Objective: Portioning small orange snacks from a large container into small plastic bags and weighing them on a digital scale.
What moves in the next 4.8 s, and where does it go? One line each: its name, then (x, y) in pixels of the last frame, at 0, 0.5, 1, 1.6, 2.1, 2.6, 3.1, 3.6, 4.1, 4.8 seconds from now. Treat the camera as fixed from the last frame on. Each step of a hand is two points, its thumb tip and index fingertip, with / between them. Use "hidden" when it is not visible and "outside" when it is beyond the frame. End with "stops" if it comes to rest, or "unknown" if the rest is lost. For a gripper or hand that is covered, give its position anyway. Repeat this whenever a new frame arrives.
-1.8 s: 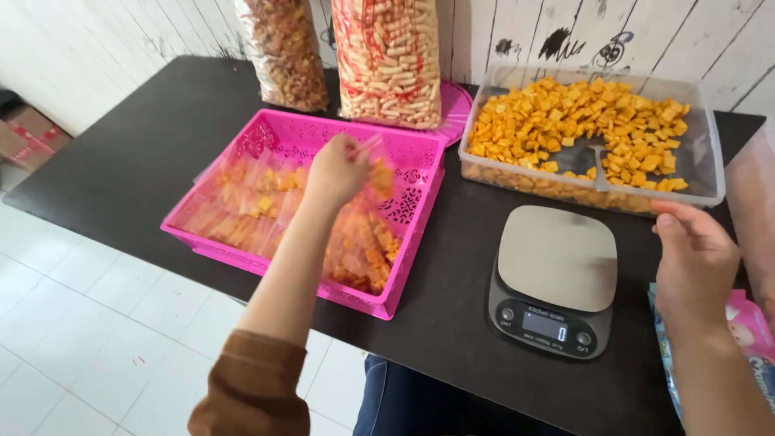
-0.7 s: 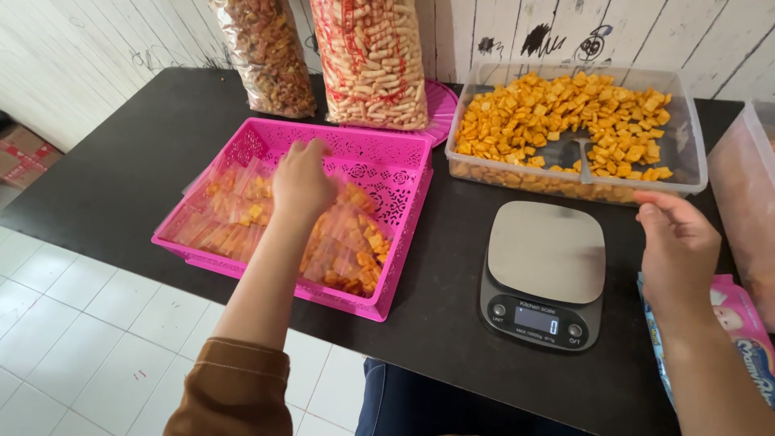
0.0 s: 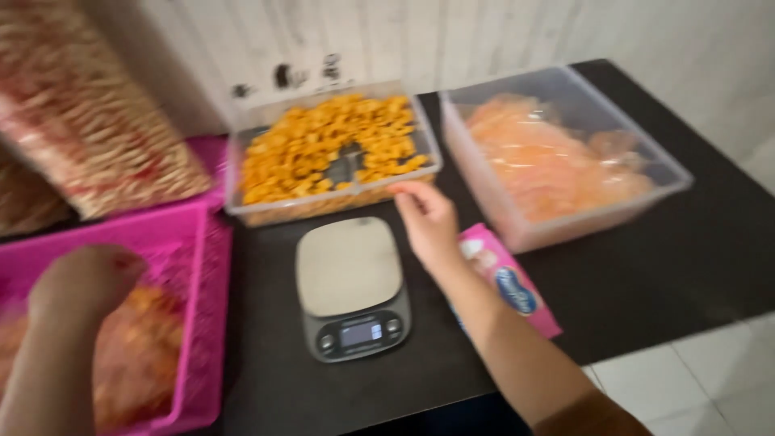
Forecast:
small zip bag of orange snacks: hidden hidden hidden (419, 105) (314, 138) (313, 158) (314, 160) (309, 166) (310, 166) (269, 163)
left hand: (142, 266)/(136, 267) (287, 186)/(284, 182) (288, 197)/(291, 191) (313, 177)/(300, 158) (308, 153)/(297, 153) (313, 157)/(311, 149) (316, 162)/(303, 135) (318, 160)/(303, 167) (336, 180)/(304, 130) (291, 158)/(263, 136)
right hand: (401, 195)/(391, 189) (492, 117)/(479, 117) (560, 135)/(543, 142) (445, 90)/(437, 82) (330, 121)/(316, 107) (312, 146)/(305, 140) (325, 149)/(316, 134) (325, 146)/(309, 152) (318, 155)/(307, 149) (340, 136)/(342, 139)

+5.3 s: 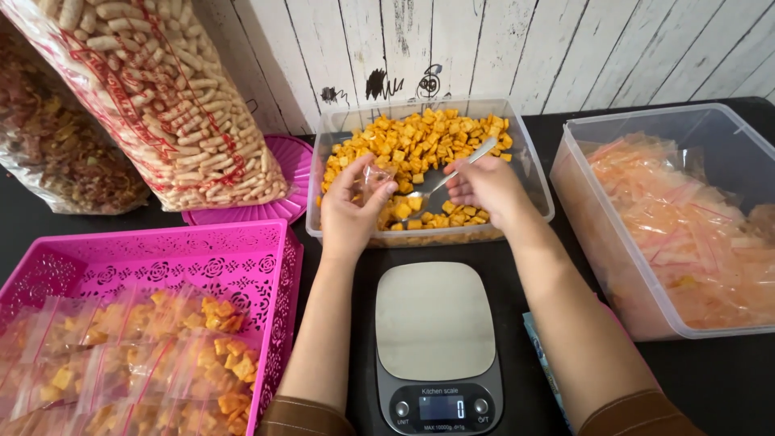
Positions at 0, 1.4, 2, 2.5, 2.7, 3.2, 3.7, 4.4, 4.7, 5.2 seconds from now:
small zip bag of orange snacks: (368, 185) (378, 193) (384, 191) (369, 189) (369, 189) (374, 190) (383, 194) (374, 188) stops
metal spoon: (448, 178) (424, 160) (428, 159) (451, 176) (442, 185) (448, 185) (460, 147) (457, 137) (435, 187) (446, 178)
left hand: (392, 185)/(367, 155) (409, 192)/(390, 158) (412, 196)/(394, 152) (390, 186)/(367, 149) (392, 186)/(369, 150) (399, 189)/(384, 165) (415, 203)/(391, 167) (397, 186)/(376, 157) stops
right hand: (459, 163)/(448, 172) (433, 151)/(423, 153) (441, 148)/(428, 151) (464, 156)/(460, 165) (450, 172)/(441, 178) (458, 167)/(451, 176) (487, 122)/(474, 130) (477, 121)/(465, 126) (441, 175)/(436, 179) (457, 160)/(449, 169)

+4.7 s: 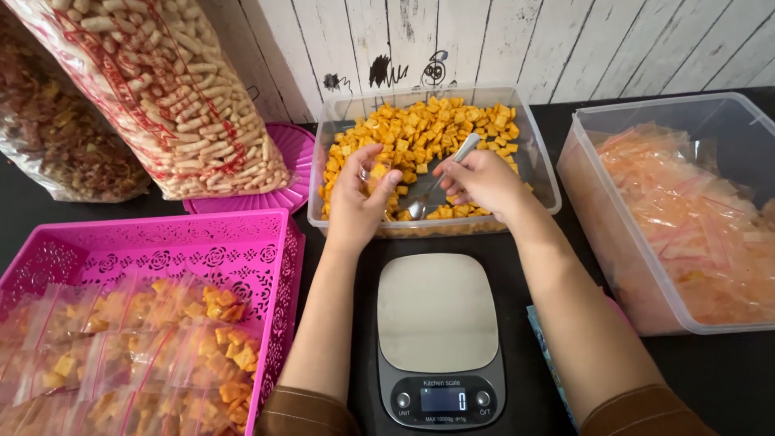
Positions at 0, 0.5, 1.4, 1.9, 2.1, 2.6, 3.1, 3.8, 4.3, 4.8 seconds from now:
small zip bag of orange snacks: (374, 178) (375, 178) (380, 180) (380, 179) (380, 180) (381, 181) (382, 180) (382, 181) (389, 182) (391, 195)
metal spoon: (441, 178) (452, 168) (465, 124) (438, 178) (443, 175) (447, 175) (447, 176) (465, 152) (421, 151) (432, 179)
left hand: (396, 173)/(377, 145) (397, 173)/(377, 145) (410, 183)/(381, 148) (409, 181)/(382, 148) (408, 181)/(382, 147) (409, 182)/(382, 147) (411, 184)/(384, 149) (410, 183)/(383, 148) (419, 185)/(390, 146) (368, 160)/(379, 134)
right hand: (447, 165)/(441, 170) (464, 151)/(454, 160) (484, 109)/(474, 115) (443, 166)/(437, 173) (454, 157)/(445, 164) (457, 157)/(449, 166) (455, 157)/(448, 165) (484, 131)/(474, 139) (422, 142)/(415, 150) (446, 156)/(442, 144)

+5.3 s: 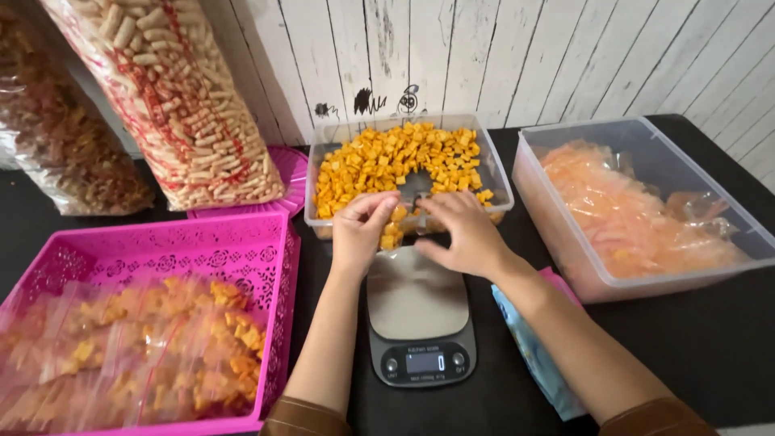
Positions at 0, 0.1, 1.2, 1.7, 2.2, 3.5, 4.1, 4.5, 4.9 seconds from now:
small zip bag of orange snacks: (394, 229) (401, 241) (417, 290) (418, 288) (351, 292) (241, 294) stops
left hand: (398, 200)/(398, 192) (409, 218)/(405, 206) (358, 251)/(358, 245) (396, 265)/(393, 248) (327, 278)/(335, 275) (257, 286)/(238, 270) (362, 221)/(362, 210) stops
right hand: (417, 244)/(417, 205) (425, 223)/(422, 206) (468, 244)/(462, 230) (467, 241)/(466, 229) (481, 242)/(475, 232) (479, 242)/(475, 232) (513, 214)/(507, 204) (593, 187)/(588, 179) (605, 158)/(603, 153)

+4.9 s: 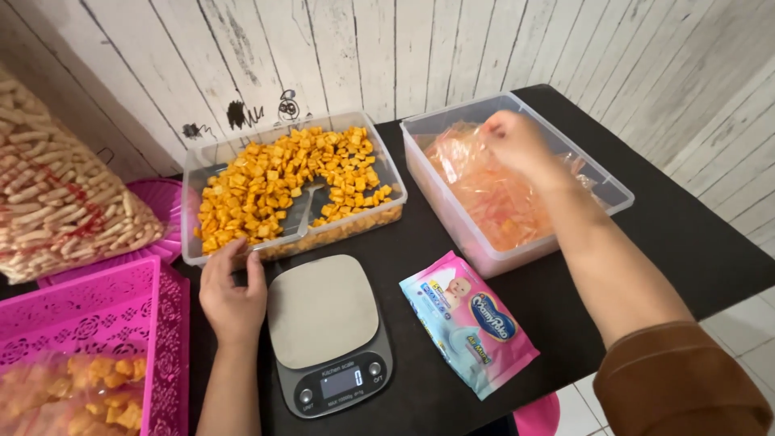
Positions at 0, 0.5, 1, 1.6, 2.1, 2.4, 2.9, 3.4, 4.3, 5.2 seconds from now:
small zip bag of orange snacks: (470, 145) (293, 189) (244, 202) (255, 209) (225, 215) (223, 215) (234, 216) (243, 218) (225, 213) (230, 212)
metal spoon: (308, 207) (308, 207) (308, 207) (308, 207) (327, 165) (325, 181) (321, 161) (252, 178) (313, 182) (280, 143)
left hand: (252, 253)/(243, 240) (286, 202)/(274, 178) (259, 200)/(242, 217) (279, 211)/(246, 185) (255, 209)/(224, 189) (253, 209)/(221, 188) (267, 212)/(234, 189) (280, 214)/(236, 181) (260, 207)/(220, 184) (266, 207)/(222, 183)
right hand: (486, 137)/(483, 133) (312, 190)/(322, 179) (260, 188)/(241, 186) (293, 190)/(274, 191) (323, 146)/(332, 160) (328, 163)/(324, 176) (343, 132)/(335, 142) (258, 161)/(256, 172) (329, 160)/(324, 169) (303, 118)/(296, 127)

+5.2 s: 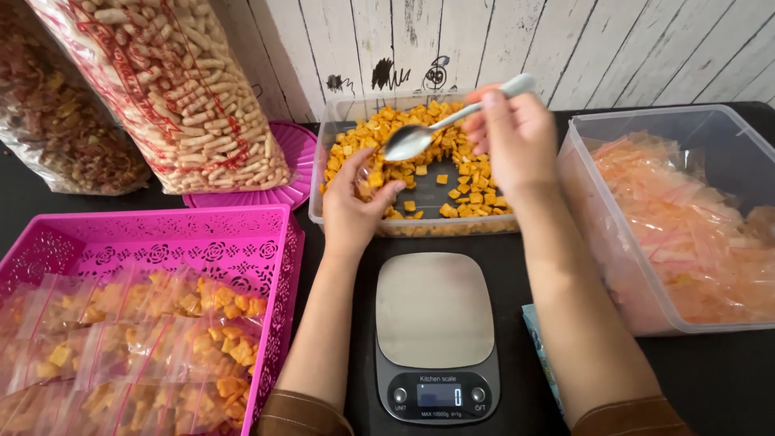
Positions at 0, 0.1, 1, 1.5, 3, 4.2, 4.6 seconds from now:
small zip bag of orange snacks: (369, 179) (365, 179) (365, 183) (365, 183) (372, 186) (404, 234) (435, 298)
metal spoon: (451, 120) (467, 133) (442, 175) (445, 171) (462, 127) (442, 193) (442, 193)
left hand: (406, 184)/(370, 147) (399, 183)/(365, 150) (400, 183)/(367, 150) (400, 183)/(368, 150) (410, 189)/(373, 150) (414, 201)/(408, 191) (429, 265)/(421, 251)
right hand: (488, 97)/(472, 104) (500, 110)/(485, 117) (464, 150)/(454, 157) (470, 146)/(460, 154) (505, 94)/(493, 104) (445, 249)/(442, 207) (453, 267)/(447, 259)

